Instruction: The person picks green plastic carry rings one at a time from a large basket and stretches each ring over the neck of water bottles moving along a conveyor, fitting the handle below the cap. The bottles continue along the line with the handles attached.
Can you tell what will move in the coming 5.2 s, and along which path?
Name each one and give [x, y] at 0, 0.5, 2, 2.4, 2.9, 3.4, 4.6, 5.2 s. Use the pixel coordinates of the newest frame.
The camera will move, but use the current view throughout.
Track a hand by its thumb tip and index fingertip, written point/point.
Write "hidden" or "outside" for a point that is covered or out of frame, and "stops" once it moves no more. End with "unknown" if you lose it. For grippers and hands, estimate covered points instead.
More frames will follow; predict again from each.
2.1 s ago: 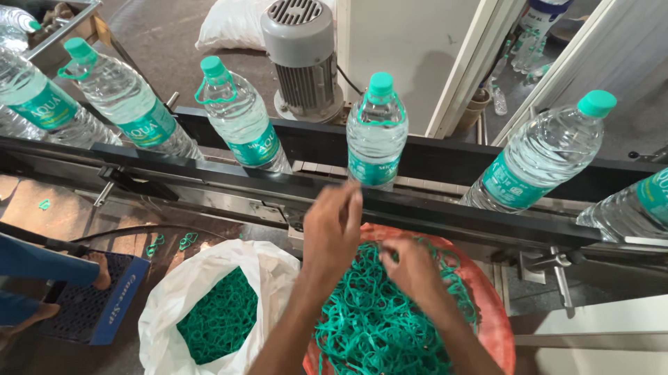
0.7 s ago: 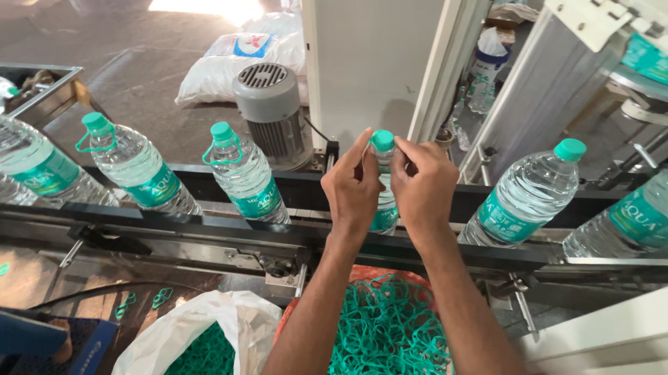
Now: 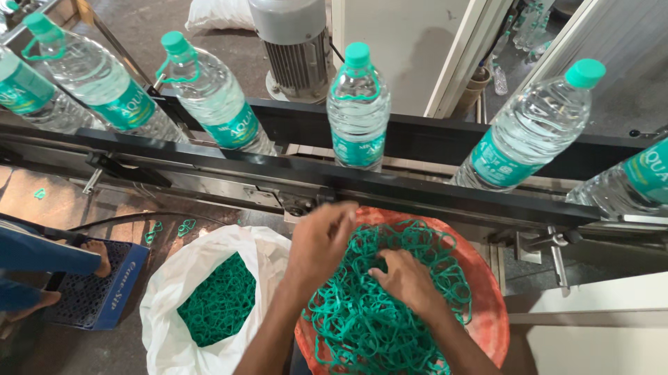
green plastic carry ring: hidden [424, 219] [222, 89] stops
green plastic carry ring: hidden hidden hidden [474, 194] [497, 100] [412, 114] [326, 107] [326, 107]
left hand: [351, 215]/[353, 206] [419, 232]/[419, 224] [390, 211]/[388, 198] [433, 204]/[439, 192] [465, 85]/[467, 66] [395, 107]/[393, 88] [405, 242]/[415, 235] [424, 227]/[425, 214]
right hand: [370, 268]/[379, 252] [423, 239]/[422, 238] [383, 270]/[383, 261] [465, 205]/[468, 187] [484, 89]/[484, 77] [422, 103]/[422, 89] [415, 257]/[414, 249] [445, 245]/[450, 244]

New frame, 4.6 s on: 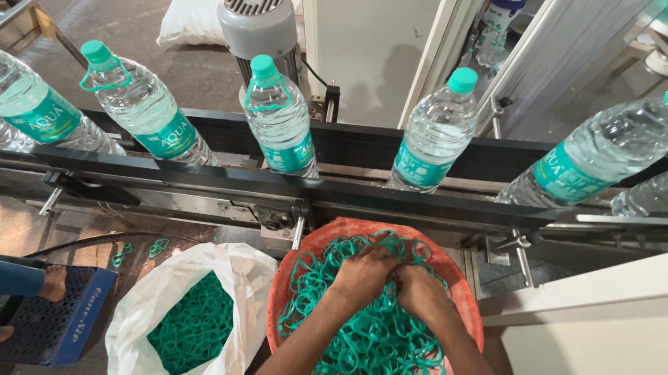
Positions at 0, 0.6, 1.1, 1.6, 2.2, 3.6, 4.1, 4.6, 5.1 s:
green plastic carry ring: hidden [433, 267] [466, 262] [422, 91] [423, 81] stops
green plastic carry ring: hidden hidden [386, 243] [388, 116] [377, 130] [575, 102] stops
green plastic carry ring: hidden hidden hidden hidden hidden hidden [514, 240] outside [608, 139]
left hand: [385, 272]/[396, 262] [407, 259]/[408, 239] [396, 225]/[404, 223] [375, 110]/[366, 87] [327, 113]/[336, 77] [436, 232]/[433, 224] [476, 255]/[474, 242] [537, 127]/[536, 109] [497, 144]/[492, 119]
right hand: [398, 287]/[396, 277] [434, 275]/[440, 275] [453, 252]/[445, 243] [402, 106]/[401, 87] [381, 138]/[378, 125] [421, 249]/[426, 245] [478, 253]/[477, 245] [565, 136]/[574, 115] [518, 174]/[516, 165]

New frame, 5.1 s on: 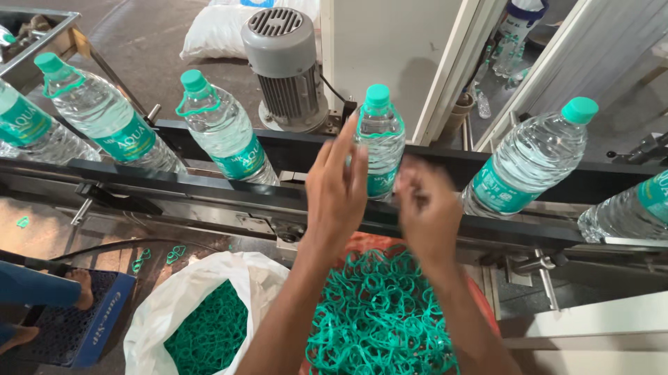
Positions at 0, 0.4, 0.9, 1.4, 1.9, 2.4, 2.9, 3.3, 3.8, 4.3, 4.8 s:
green plastic carry ring: hidden hidden [436, 246] [466, 114] [297, 139] stops
green plastic carry ring: hidden hidden hidden hidden hidden hidden [547, 234] [529, 160] [469, 162] stops
green plastic carry ring: hidden hidden hidden hidden hidden hidden hidden hidden hidden [569, 255] [643, 168]
left hand: [361, 152]/[357, 128] [377, 270]/[376, 266] [420, 254]/[422, 239] [443, 109]/[439, 92] [397, 273]/[394, 271] [402, 318]/[421, 309] [499, 214]/[501, 196] [479, 144]/[480, 124] [424, 324]/[424, 316] [511, 242]/[516, 226] [556, 155]/[547, 130]
right hand: [405, 183]/[407, 173] [386, 294]/[386, 283] [434, 259]/[437, 245] [469, 106]/[473, 97] [395, 317]/[403, 311] [434, 333]/[427, 322] [536, 222]/[542, 207] [508, 153]/[516, 137] [430, 345]/[432, 337] [540, 263]/[541, 243] [587, 143]/[592, 129]

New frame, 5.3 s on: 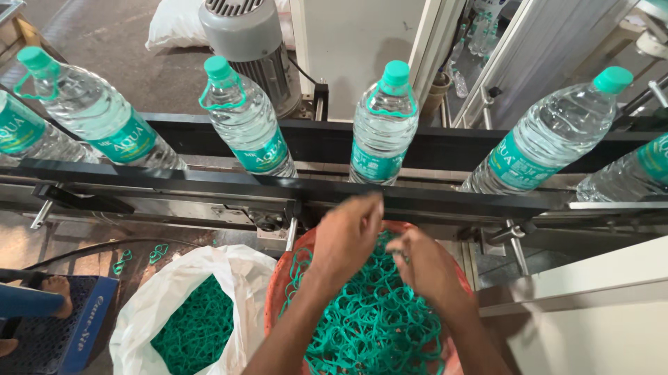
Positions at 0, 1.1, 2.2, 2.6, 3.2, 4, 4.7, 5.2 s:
green plastic carry ring: hidden [544, 209] [564, 119] stops
green plastic carry ring: hidden hidden hidden [613, 234] [612, 111] [347, 124] stops
green plastic carry ring: hidden hidden hidden hidden hidden hidden outside [629, 140]
left hand: [380, 207]/[380, 201] [505, 210]/[505, 191] [479, 296]/[480, 285] [602, 230]/[594, 207] [602, 112]/[611, 86] [498, 225]/[492, 212] [613, 197]/[610, 191] [570, 138]/[564, 120]
right hand: [394, 253]/[392, 245] [532, 224]/[543, 191] [481, 328]/[473, 316] [639, 243]/[643, 218] [633, 118]/[642, 107] [501, 266]/[497, 259] [647, 203]/[657, 188] [598, 155]/[612, 134]

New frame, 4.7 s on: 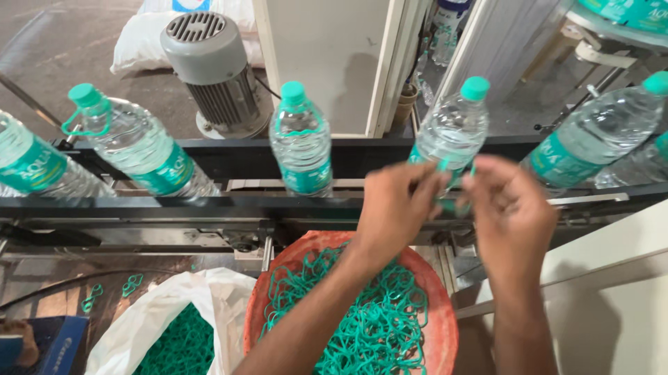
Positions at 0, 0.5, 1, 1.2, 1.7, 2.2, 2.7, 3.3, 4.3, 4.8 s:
green plastic carry ring: [453, 187] [422, 120] [353, 122] [353, 122] [353, 122] [353, 122] [353, 122] [353, 122] [353, 122] hidden
green plastic carry ring: hidden hidden hidden hidden [408, 276] [444, 222] [418, 99] [244, 127] stops
green plastic carry ring: hidden hidden hidden hidden hidden hidden hidden hidden [456, 189] [429, 124]
left hand: [438, 179]/[442, 173] [401, 125]/[398, 108] [371, 272]/[371, 266] [384, 275]/[389, 266] [400, 259]/[406, 251] [425, 206]/[430, 199] [403, 87]/[400, 78] [355, 291]/[353, 281] [447, 178]/[449, 161] [427, 131]/[419, 105]
right hand: [470, 182]/[480, 167] [433, 140]/[441, 119] [406, 289]/[407, 274] [401, 289]/[398, 269] [435, 272]/[421, 257] [456, 217]/[451, 194] [429, 87]/[429, 74] [377, 296]/[382, 282] [496, 192]/[493, 172] [458, 134]/[463, 119]

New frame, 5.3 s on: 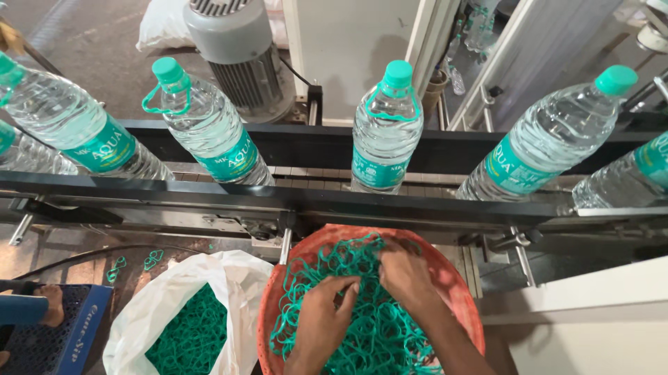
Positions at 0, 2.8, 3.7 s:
left hand: [356, 288]/[357, 279] [476, 284]/[486, 262] [578, 197]/[573, 196]

